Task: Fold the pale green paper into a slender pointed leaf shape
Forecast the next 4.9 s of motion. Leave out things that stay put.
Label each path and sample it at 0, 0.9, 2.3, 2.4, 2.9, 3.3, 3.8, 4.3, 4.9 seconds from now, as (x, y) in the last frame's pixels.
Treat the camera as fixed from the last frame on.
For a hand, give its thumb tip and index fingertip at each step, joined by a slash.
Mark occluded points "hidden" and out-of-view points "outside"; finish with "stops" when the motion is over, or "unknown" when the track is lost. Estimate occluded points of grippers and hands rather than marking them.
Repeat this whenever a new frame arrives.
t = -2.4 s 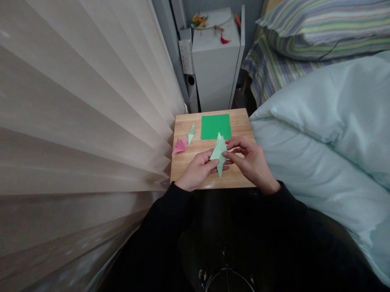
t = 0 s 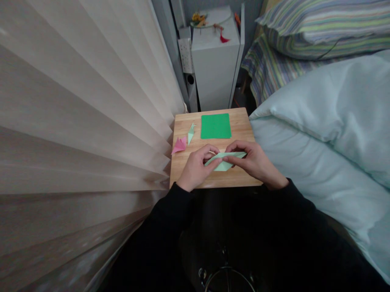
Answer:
pale green folded paper: (223, 161) (223, 162) (221, 162) (221, 162) (221, 162) (223, 163) (231, 167) (218, 148) (215, 134)
left hand: (223, 160)/(219, 157) (224, 157)/(219, 155) (221, 156)/(221, 153) (221, 156)/(221, 153) (222, 157)/(220, 154) (224, 162)/(219, 159) (229, 160)/(224, 161) (217, 150)/(205, 143) (210, 144)/(209, 140)
right hand: (223, 158)/(227, 156) (227, 155)/(225, 155) (224, 157)/(227, 161) (224, 157)/(227, 160) (224, 161)/(229, 161) (227, 154)/(233, 150) (222, 155)/(230, 151) (221, 157)/(219, 152) (220, 151)/(235, 129)

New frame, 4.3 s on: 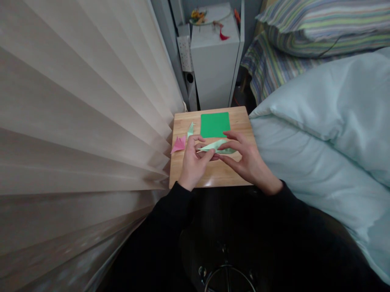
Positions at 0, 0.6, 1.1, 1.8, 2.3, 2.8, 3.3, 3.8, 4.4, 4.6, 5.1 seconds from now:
pale green folded paper: (217, 147) (214, 133) (226, 139) (228, 139) (224, 138) (225, 139) (223, 141) (223, 157) (219, 165) (220, 167) (222, 170)
left hand: (217, 149)/(204, 142) (209, 143)/(209, 139) (218, 147)/(217, 145) (218, 147)/(214, 146) (215, 146)/(212, 145) (216, 146)/(212, 146) (212, 143)/(204, 141) (219, 154)/(211, 143) (220, 151)/(214, 150) (222, 152)/(216, 150) (222, 151)/(220, 156)
right hand: (220, 156)/(219, 151) (220, 150)/(235, 128) (221, 148)/(226, 145) (224, 146)/(228, 148) (224, 146)/(231, 146) (224, 146)/(231, 150) (222, 148)/(229, 152) (220, 154)/(215, 157) (219, 153)/(215, 155) (219, 154)/(216, 154) (216, 153)/(221, 151)

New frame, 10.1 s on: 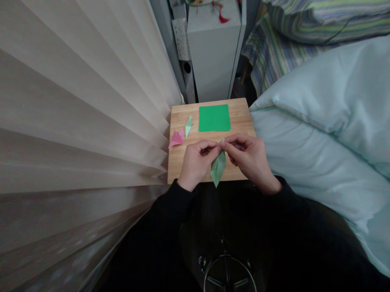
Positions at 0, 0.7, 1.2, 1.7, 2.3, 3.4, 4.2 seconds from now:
left hand: (225, 147)/(224, 149) (228, 149)/(225, 151) (223, 145)/(223, 154) (226, 146)/(222, 156) (226, 146)/(221, 156) (229, 152)/(223, 149) (227, 150)/(222, 147)

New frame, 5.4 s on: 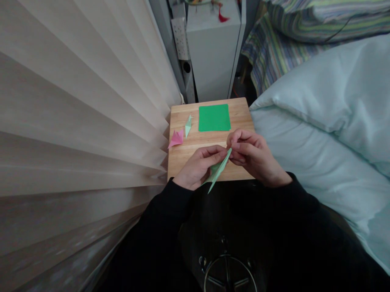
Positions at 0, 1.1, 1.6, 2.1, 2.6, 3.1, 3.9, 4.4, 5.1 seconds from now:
pale green folded paper: (219, 169) (215, 166) (215, 169) (215, 168) (216, 168) (216, 170) (230, 168) (226, 161) (224, 151)
left hand: (232, 152)/(229, 159) (227, 148)/(223, 149) (226, 147)/(223, 148) (225, 147)/(223, 149) (226, 148)/(224, 149) (226, 148)/(223, 150) (222, 145)/(219, 148) (216, 142)/(211, 146) (222, 153)/(212, 147)
right hand: (230, 144)/(234, 147) (223, 145)/(225, 149) (224, 144)/(225, 147) (220, 147)/(225, 147) (223, 146)/(227, 148) (226, 140)/(227, 148) (221, 148)/(224, 153) (219, 148)/(222, 146) (221, 155)/(225, 158)

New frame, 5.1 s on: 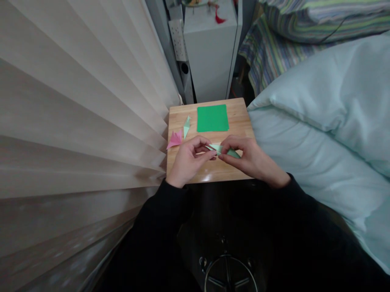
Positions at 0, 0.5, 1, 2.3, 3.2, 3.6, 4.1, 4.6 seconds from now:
left hand: (219, 153)/(210, 148) (214, 147)/(203, 144) (217, 153)/(215, 151) (219, 154)/(214, 153) (219, 151)/(210, 148) (215, 146)/(208, 143) (221, 149)/(210, 146) (218, 147)/(213, 147)
right hand: (219, 155)/(223, 158) (217, 156)/(219, 149) (220, 155)/(224, 156) (218, 155)/(219, 153) (220, 155)/(223, 158) (220, 154)/(223, 158) (217, 152)/(221, 155) (218, 150)/(220, 155)

